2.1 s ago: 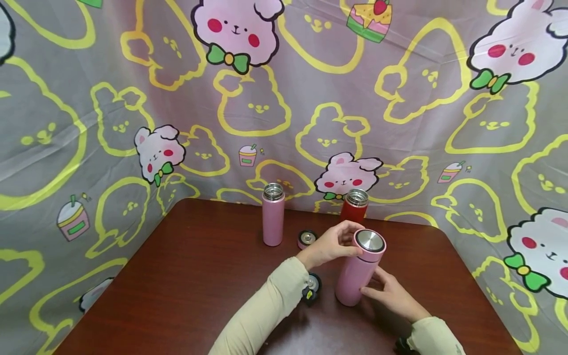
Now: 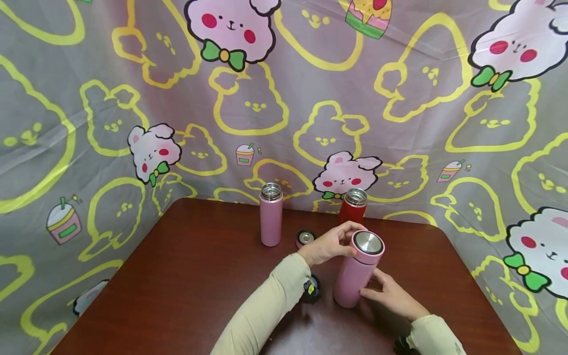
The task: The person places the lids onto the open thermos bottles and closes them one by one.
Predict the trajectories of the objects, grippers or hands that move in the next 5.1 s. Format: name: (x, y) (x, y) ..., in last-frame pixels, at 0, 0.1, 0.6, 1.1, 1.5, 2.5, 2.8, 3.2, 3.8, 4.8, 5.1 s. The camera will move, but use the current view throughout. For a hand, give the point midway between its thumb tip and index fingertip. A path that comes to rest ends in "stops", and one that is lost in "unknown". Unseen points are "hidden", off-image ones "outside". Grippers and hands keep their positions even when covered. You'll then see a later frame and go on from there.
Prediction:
pink thermos bottle: (353, 278) (354, 277) (353, 277) (353, 276) (354, 275) (368, 263) (378, 256) (382, 247) (389, 238) stops
pink lid with steel top: (367, 246) (368, 246) (367, 245) (367, 245) (366, 245) (384, 233) (392, 224) (397, 217) (405, 209) stops
left hand: (362, 240) (362, 240) (362, 239) (363, 238) (353, 239) (300, 259) (283, 260) (275, 263) (275, 262) (287, 262) (302, 267)
right hand: (358, 278) (358, 278) (357, 278) (357, 277) (354, 276) (368, 266) (378, 258) (384, 249) (391, 242) (391, 264) (366, 252)

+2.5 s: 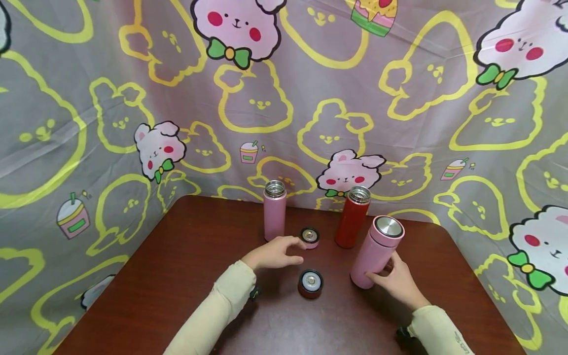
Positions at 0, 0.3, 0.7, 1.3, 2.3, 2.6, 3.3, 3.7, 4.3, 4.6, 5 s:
pink thermos bottle: (372, 260) (381, 253) (385, 244) (392, 236) stops
pink lid with steel top: (387, 231) (396, 221) (400, 215) (408, 207) stops
red lid with steel top: (311, 283) (311, 283) (311, 283) (311, 283) (311, 283) (311, 283) (311, 283) (316, 282) (316, 283) (313, 282) (302, 265)
left hand: (304, 256) (287, 257) (279, 259) (279, 258) (290, 259) (306, 264) (322, 283) (322, 288) (318, 291) (315, 286) (304, 267)
right hand: (371, 263) (380, 255) (387, 247) (394, 239) (393, 262) (369, 249) (357, 217) (354, 215) (353, 216) (351, 217) (346, 225)

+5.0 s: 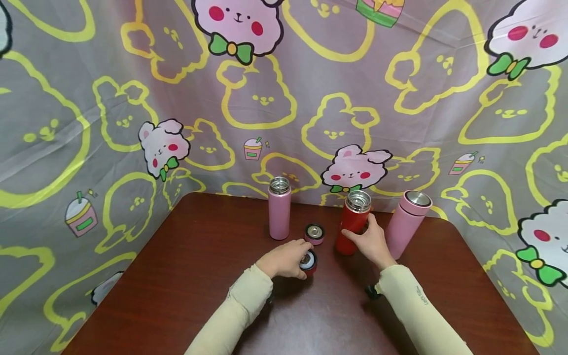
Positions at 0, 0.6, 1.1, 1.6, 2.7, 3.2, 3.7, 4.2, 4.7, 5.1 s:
red thermos bottle: (352, 223) (343, 249) (334, 260) (327, 261) stops
red lid with steel top: (307, 262) (295, 243) (292, 233) (292, 228) (296, 225) (299, 225) (308, 224) (316, 224) (328, 228) (332, 230)
left hand: (309, 264) (298, 242) (296, 235) (295, 228) (301, 226) (306, 225) (311, 225) (318, 222) (331, 227) (335, 228)
right hand: (352, 222) (341, 249) (332, 261) (325, 261) (328, 262) stops

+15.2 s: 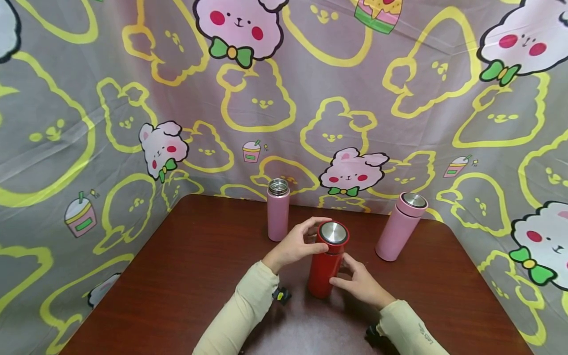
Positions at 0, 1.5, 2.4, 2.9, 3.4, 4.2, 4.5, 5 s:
left hand: (331, 234) (332, 230) (331, 226) (319, 225) (323, 233) (331, 234) stops

